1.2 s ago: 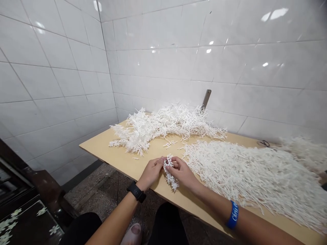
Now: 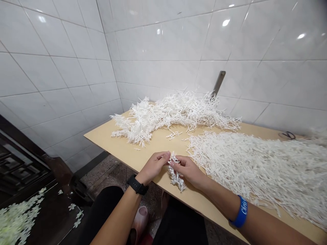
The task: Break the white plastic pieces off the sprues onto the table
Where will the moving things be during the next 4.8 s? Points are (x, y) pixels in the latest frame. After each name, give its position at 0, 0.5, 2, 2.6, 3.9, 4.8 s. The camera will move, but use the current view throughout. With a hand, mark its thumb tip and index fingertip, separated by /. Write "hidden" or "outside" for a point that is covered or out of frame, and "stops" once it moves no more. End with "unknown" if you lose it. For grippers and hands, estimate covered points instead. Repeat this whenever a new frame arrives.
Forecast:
small white plastic sprue: (176, 173) (177, 175) (176, 164) (177, 162) (177, 165) (178, 162)
left hand: (173, 152)/(167, 163) (165, 142)/(163, 151) (168, 146)/(170, 149) (171, 152)/(174, 152) (169, 149)/(167, 156) (177, 156)/(178, 155)
right hand: (169, 163)/(175, 169) (173, 160)/(180, 171) (178, 157)/(182, 168) (177, 154)/(180, 161) (177, 159)/(177, 163) (183, 154)/(183, 153)

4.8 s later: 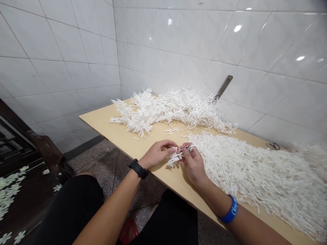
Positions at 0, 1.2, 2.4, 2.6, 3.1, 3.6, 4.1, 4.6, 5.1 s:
small white plastic sprue: (178, 155) (173, 159) (177, 156) (178, 153) (183, 156) (176, 158) (173, 160) (171, 159) (176, 155)
left hand: (178, 150)/(178, 149) (172, 141)/(175, 151) (174, 143)/(175, 143) (171, 138)/(173, 152) (177, 145)/(174, 157) (172, 143)/(173, 149) (168, 140)/(169, 148) (165, 138)/(167, 147) (171, 139)/(176, 144)
right hand: (184, 148)/(183, 148) (173, 156)/(174, 165) (176, 153)/(174, 159) (178, 152)/(176, 156) (178, 152)/(175, 154) (173, 157)/(173, 164) (171, 158)/(174, 166) (170, 158)/(172, 165) (172, 152)/(171, 158)

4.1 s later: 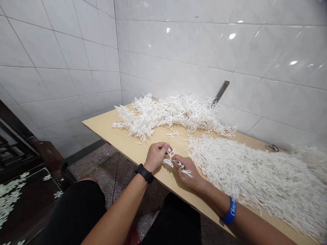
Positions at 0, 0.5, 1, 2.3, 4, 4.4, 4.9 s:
small white plastic sprue: (176, 163) (174, 163) (178, 158) (179, 161) hidden (185, 158) (183, 168)
left hand: (170, 144)/(171, 152) (167, 143)/(169, 151) (174, 143)/(178, 148) (174, 144)/(175, 151) (172, 144)/(172, 147) (175, 146)/(179, 147) (169, 143)/(170, 150)
right hand: (174, 162)/(176, 169) (172, 162)/(175, 169) (175, 156)/(174, 162) (175, 156)/(172, 163) unknown

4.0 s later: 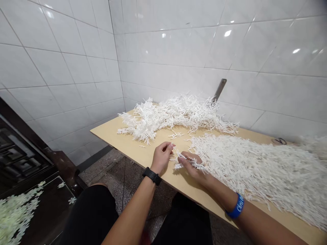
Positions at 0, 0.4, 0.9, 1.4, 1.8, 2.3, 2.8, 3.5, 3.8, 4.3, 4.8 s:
small white plastic sprue: hidden (187, 157) (186, 167) (186, 160) (185, 160) (183, 163) (182, 156) (188, 157) (189, 157) (190, 155) (189, 153)
left hand: (174, 145)/(174, 147) (177, 146)/(181, 147) (171, 143)/(173, 150) (180, 147)/(184, 153) (179, 147)/(181, 146) (180, 148)/(183, 155) (176, 144)/(180, 150) (182, 151)/(181, 155) (183, 152)/(180, 159) (176, 146)/(177, 147) (179, 149)/(175, 149)

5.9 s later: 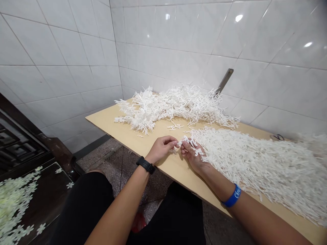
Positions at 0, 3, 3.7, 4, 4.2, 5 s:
small white plastic sprue: (189, 146) (188, 143) (183, 142) (181, 143) (184, 144) (189, 141)
left hand: (179, 142)/(178, 145) (179, 143)/(180, 146) (185, 150)/(183, 144) (185, 148)/(183, 151) (184, 147)/(183, 152) (185, 148)/(181, 153)
right hand: (184, 142)/(184, 145) (191, 136)/(184, 144) (186, 140)/(178, 131) (185, 140)/(174, 136) (187, 139)/(179, 137) (188, 139)/(181, 138)

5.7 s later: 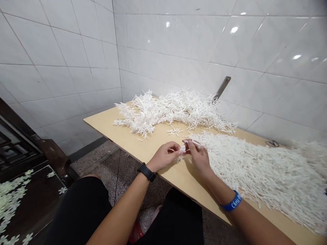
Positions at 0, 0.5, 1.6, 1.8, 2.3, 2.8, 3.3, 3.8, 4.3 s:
small white plastic sprue: (186, 147) (194, 154) (198, 158) (200, 157) (188, 170) (157, 234) hidden hidden hidden
left hand: (184, 152)/(180, 153) (182, 149)/(180, 150) (176, 142)/(173, 143) (177, 144)/(175, 143) (181, 148)/(180, 147) (184, 152)/(185, 152) (182, 150)/(181, 153) (174, 147)/(178, 147) (159, 147)/(161, 146)

